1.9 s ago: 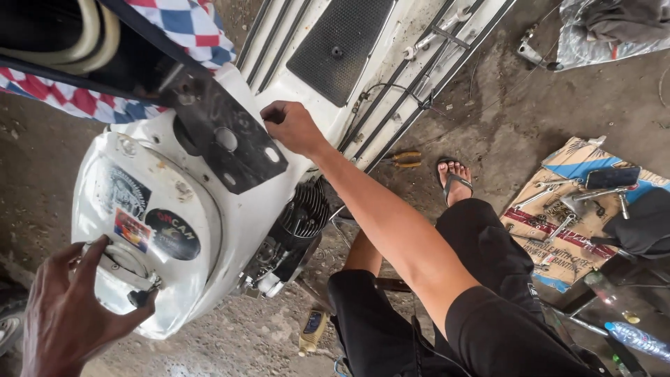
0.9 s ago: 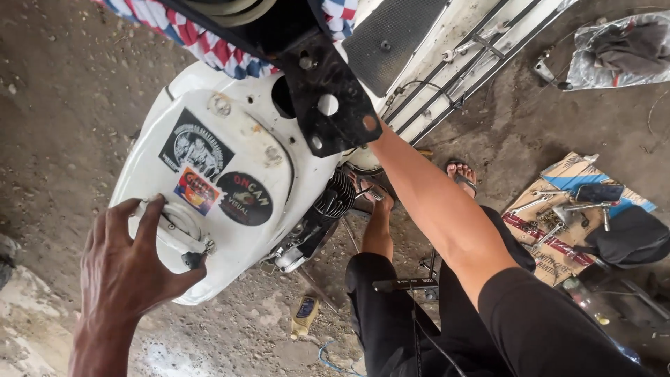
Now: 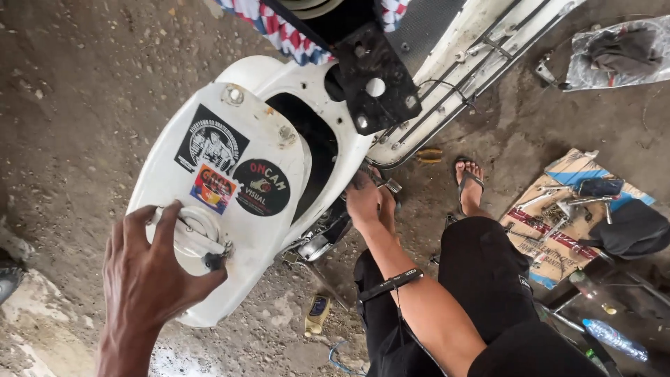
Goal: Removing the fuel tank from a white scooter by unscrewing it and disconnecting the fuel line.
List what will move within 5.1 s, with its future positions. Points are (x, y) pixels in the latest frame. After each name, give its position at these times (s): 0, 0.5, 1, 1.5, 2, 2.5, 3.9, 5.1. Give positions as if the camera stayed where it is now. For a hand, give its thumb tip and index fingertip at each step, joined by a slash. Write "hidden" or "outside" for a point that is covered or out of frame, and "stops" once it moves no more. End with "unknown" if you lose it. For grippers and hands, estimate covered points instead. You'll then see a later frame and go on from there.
white fuel tank with stickers: (218, 197) (193, 227) (176, 226) (174, 225) (163, 227) (171, 230) (156, 233) (161, 229)
left hand: (221, 269)/(176, 204) (196, 296)/(151, 240) (183, 292)/(136, 239) (186, 280)/(131, 236) (184, 278)/(116, 234) (194, 271)/(133, 243) (186, 277)/(94, 249) (183, 274)/(103, 246)
right hand: (344, 181)/(343, 168) (350, 171)/(356, 170) (344, 181)/(347, 171) (354, 177)/(357, 178) (353, 176)/(353, 169) (354, 175)/(358, 171) (355, 170)/(358, 166) (353, 167)/(354, 161)

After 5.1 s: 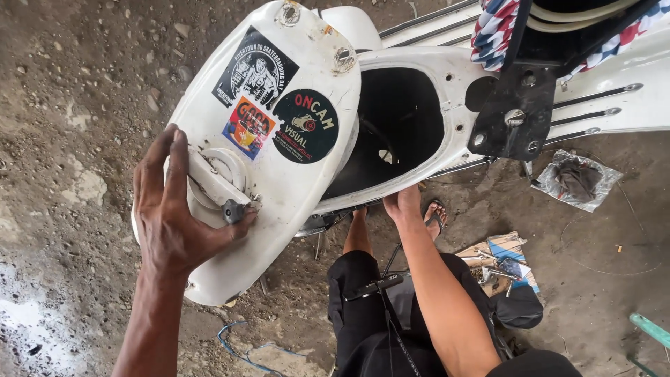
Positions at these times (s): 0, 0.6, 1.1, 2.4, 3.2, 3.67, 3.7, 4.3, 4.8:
white fuel tank with stickers: (254, 149) (256, 150) (252, 149) (210, 184) outside (261, 361) (260, 356) (289, 299) (300, 299)
pale fuel hose with inline filter: (377, 134) (377, 134) hidden hidden (283, 350) (272, 288) (272, 283) (289, 248) (289, 246)
left hand: (251, 210)/(177, 134) (257, 208)/(192, 141) (250, 204)/(181, 140) (228, 235)/(121, 179) outside outside outside (293, 314)/(282, 319) (304, 317)/(293, 317)
right hand: (396, 173)/(399, 168) (408, 169)/(412, 163) (437, 183)/(434, 184) (368, 110)/(368, 113) (305, 334)/(326, 335) (280, 281)/(288, 280) (281, 277)/(288, 275) (299, 246)/(298, 240) (300, 241)/(297, 237)

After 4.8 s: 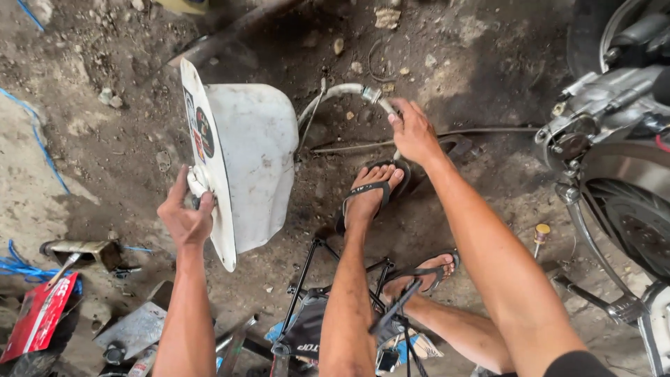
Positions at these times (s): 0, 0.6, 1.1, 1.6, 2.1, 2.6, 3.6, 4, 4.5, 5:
white fuel tank with stickers: (241, 162) (262, 169) (254, 171) (234, 162) (234, 153) (213, 149) (219, 156) (244, 154) (256, 159) (265, 166)
pale fuel hose with inline filter: (370, 94) (370, 95) (345, 74) (354, 76) (348, 83) (342, 77) (340, 77) (349, 85) stops
left hand: (210, 194)/(186, 166) (236, 200)/(215, 172) (225, 215)/(197, 181) (211, 203)/(186, 171) (202, 183)/(177, 158) (177, 172)/(175, 154) (184, 180)/(180, 161) (234, 192)/(212, 169) (261, 203)/(208, 176) (281, 211)/(230, 184)
right hand: (392, 118)/(389, 105) (394, 116)/(397, 108) (378, 87)/(379, 85) (384, 99)/(384, 84) (373, 102)/(382, 87) (371, 102)/(375, 99) (363, 107)/(365, 108) (375, 110)/(381, 107) (382, 116)/(388, 106) (413, 145)/(423, 128)

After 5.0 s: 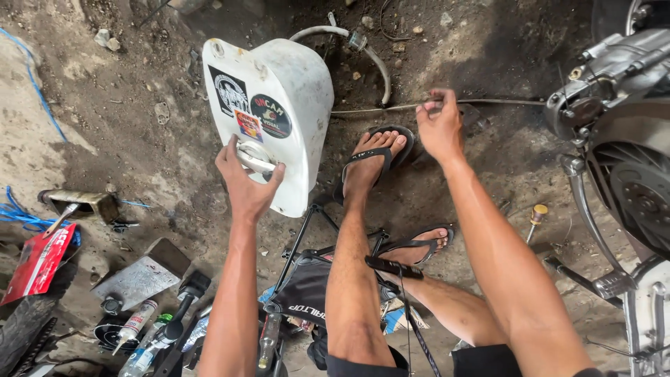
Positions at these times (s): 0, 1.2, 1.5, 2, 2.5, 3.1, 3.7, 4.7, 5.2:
white fuel tank with stickers: (269, 120) (264, 120) (266, 126) (271, 134) (260, 125) (268, 116) (280, 119) (298, 128) (298, 128)
left hand: (282, 166)/(232, 136) (262, 159)/(227, 152) (243, 164)/(211, 163) (300, 228)/(269, 210) (293, 150)/(260, 148) (324, 166)/(298, 162) (334, 154)/(308, 163) (468, 251)/(516, 245) outside
right hand: (420, 111)/(432, 93) (448, 160)/(449, 155) (463, 186)/(464, 180) (482, 280)/(490, 261) (522, 296)/(529, 275) (451, 250)/(465, 227) (454, 257)/(460, 240) (593, 301)/(575, 268) outside

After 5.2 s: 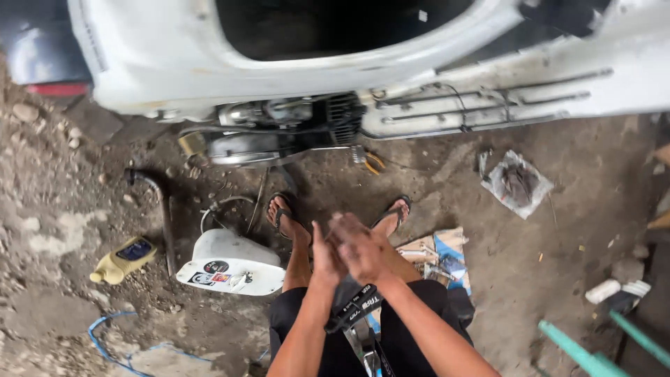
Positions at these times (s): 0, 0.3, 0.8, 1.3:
left hand: (316, 222)/(346, 219) (379, 206)/(395, 206) (428, 198)/(436, 210) (422, 167)/(420, 174)
right hand: (336, 245)/(331, 220) (428, 221)/(425, 211) (463, 209)/(458, 209) (468, 178)/(471, 177)

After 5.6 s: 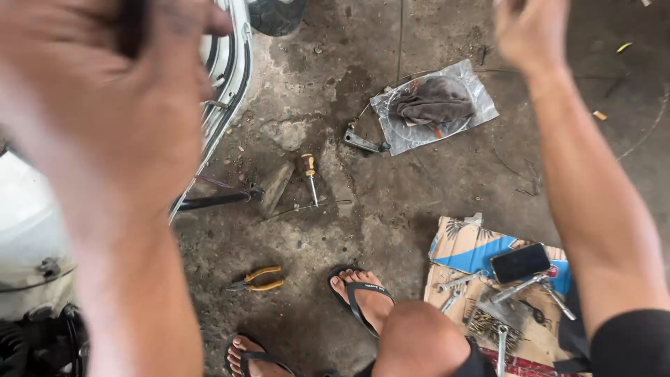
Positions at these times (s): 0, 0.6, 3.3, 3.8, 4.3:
grey-brown rag: (432, 103) (415, 97) hidden hidden hidden
left hand: outside/(299, 12) (160, 73)/(169, 78) unknown

